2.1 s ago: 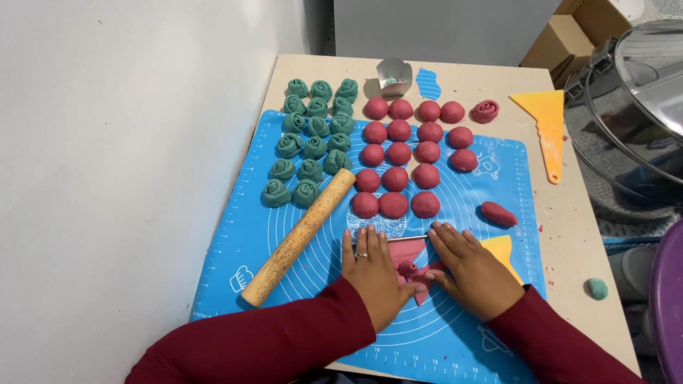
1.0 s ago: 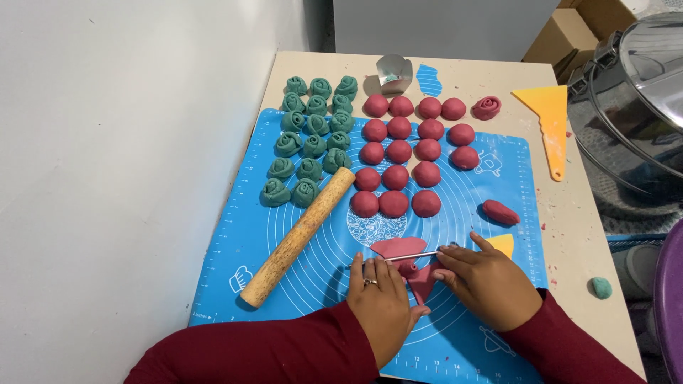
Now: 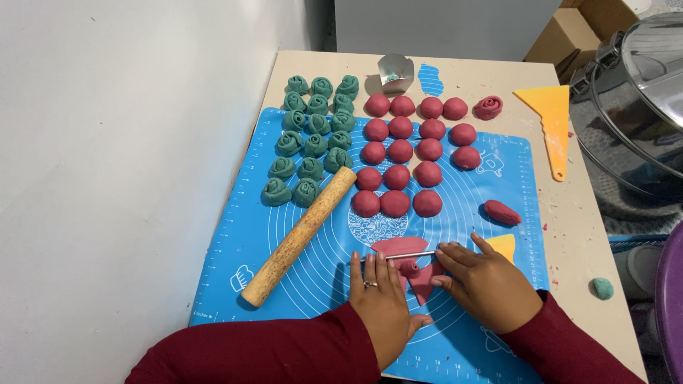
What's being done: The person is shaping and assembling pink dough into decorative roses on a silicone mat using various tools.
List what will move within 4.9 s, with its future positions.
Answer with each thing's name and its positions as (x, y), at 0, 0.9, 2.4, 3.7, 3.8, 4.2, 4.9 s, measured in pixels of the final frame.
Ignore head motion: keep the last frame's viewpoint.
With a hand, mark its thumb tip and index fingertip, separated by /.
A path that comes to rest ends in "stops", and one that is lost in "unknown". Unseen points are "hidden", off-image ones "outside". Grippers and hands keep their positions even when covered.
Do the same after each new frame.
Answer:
thin metal rod: (402, 256) (404, 252) (401, 235) (436, 273) (431, 276) (416, 283) (417, 282)
left hand: (431, 316)/(393, 264) (435, 314)/(394, 262) (426, 275)/(385, 228) (425, 290)/(427, 276) (423, 290)/(422, 273) (419, 295)/(419, 238) (422, 303)/(398, 224)
right hand: (434, 284)/(434, 251) (435, 274)/(429, 242) (426, 259)/(428, 226) (467, 237)/(462, 246) (460, 240)/(455, 245) (446, 243)/(441, 237) (457, 265)/(422, 245)

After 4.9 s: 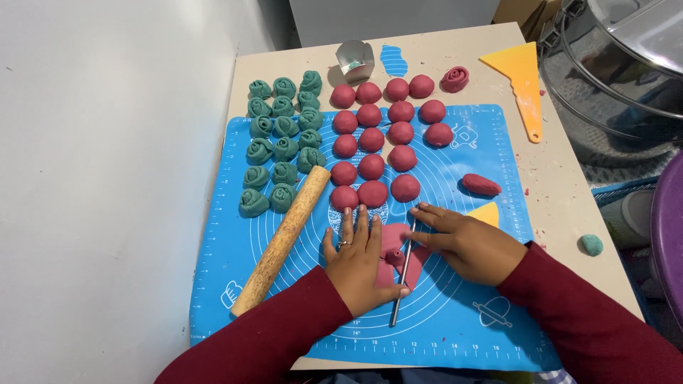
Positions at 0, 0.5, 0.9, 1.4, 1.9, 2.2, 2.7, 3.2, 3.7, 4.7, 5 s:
thin metal rod: (403, 272) (402, 274) (407, 274) (410, 273) (410, 275) (411, 275) (409, 278) (409, 278) (415, 279) (419, 279) (413, 276)
left hand: (411, 291)/(377, 217) (410, 300)/(375, 217) (414, 300)/(378, 218) (417, 303)/(380, 219) (417, 306)/(378, 217) (420, 309)/(377, 215) (413, 314)/(376, 216) (402, 322)/(378, 221) stops
right hand: (441, 248)/(402, 234) (402, 282)/(400, 217) (435, 254)/(410, 225) (470, 246)/(416, 238) (462, 248)/(411, 244) (419, 268)/(415, 219) (390, 292)/(403, 215) (394, 294)/(406, 216) (401, 294)/(414, 219) (409, 300)/(427, 221) (396, 295)/(415, 215)

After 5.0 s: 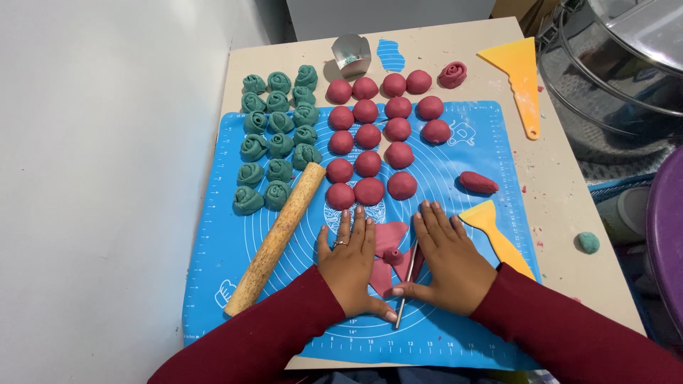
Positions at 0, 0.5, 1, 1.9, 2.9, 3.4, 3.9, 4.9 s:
left hand: (398, 322)/(372, 220) (387, 323)/(372, 220) (380, 330)/(367, 219) (382, 328)/(368, 219) (393, 322)/(368, 220) (392, 299)/(367, 224) (390, 296)/(368, 223) (405, 317)/(373, 216)
right hand: (391, 294)/(411, 213) (395, 294)/(425, 216) (405, 300)/(428, 219) (405, 298)/(423, 217) (438, 236)/(425, 239) (423, 240)/(420, 228) (429, 239)/(417, 230) (475, 246)/(430, 240)

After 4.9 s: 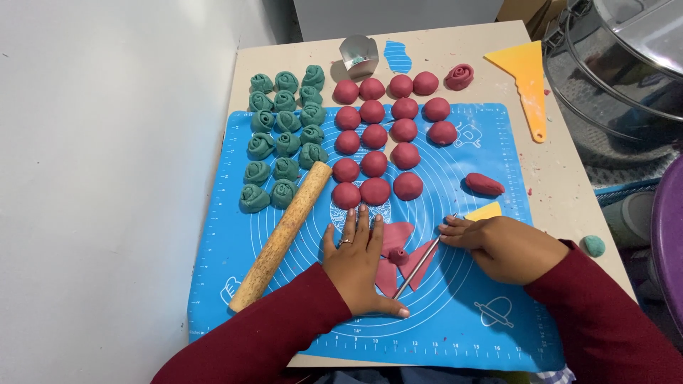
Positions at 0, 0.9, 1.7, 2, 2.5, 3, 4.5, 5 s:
thin metal rod: (414, 272) (414, 274) (422, 276) (425, 275) (398, 261) (397, 270) (395, 271) (391, 268)
left hand: (410, 317)/(379, 216) (406, 320)/(381, 218) (425, 330)/(389, 220) (423, 332)/(390, 220) (367, 275)/(379, 223) (381, 250)/(380, 210) (378, 251)/(363, 195) (366, 284)/(371, 246)
right hand: (481, 247)/(436, 241) (480, 250)/(430, 243) (480, 249)/(437, 243) (449, 240)/(446, 242) (447, 262)/(444, 267) (435, 291)/(416, 278) (426, 294)/(405, 273) (428, 295)/(405, 283)

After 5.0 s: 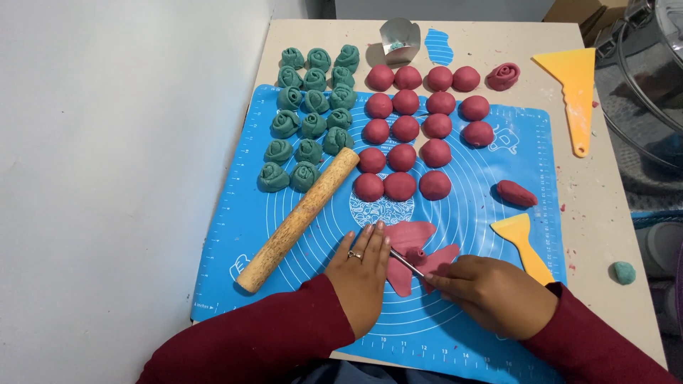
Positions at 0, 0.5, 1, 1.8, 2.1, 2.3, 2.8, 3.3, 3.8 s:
thin metal rod: (408, 265) (405, 263) (401, 265) (396, 269) (403, 266) (403, 268) (396, 272) (391, 275) (397, 269)
left hand: (379, 277)/(390, 239) (400, 296)/(393, 239) (387, 310)/(385, 244) (377, 302)/(384, 255) (389, 304)/(393, 243) (388, 298)/(396, 243) (376, 300)/(385, 255) (372, 305)/(376, 262) (385, 305)/(389, 252)
right hand: (445, 297)/(422, 282) (438, 303)/(420, 284) (432, 313)/(412, 288) (430, 316)/(403, 296) (428, 307)/(428, 302) (427, 309)/(428, 306) (425, 320)/(423, 316) (420, 328)/(420, 315) (428, 304)/(413, 286)

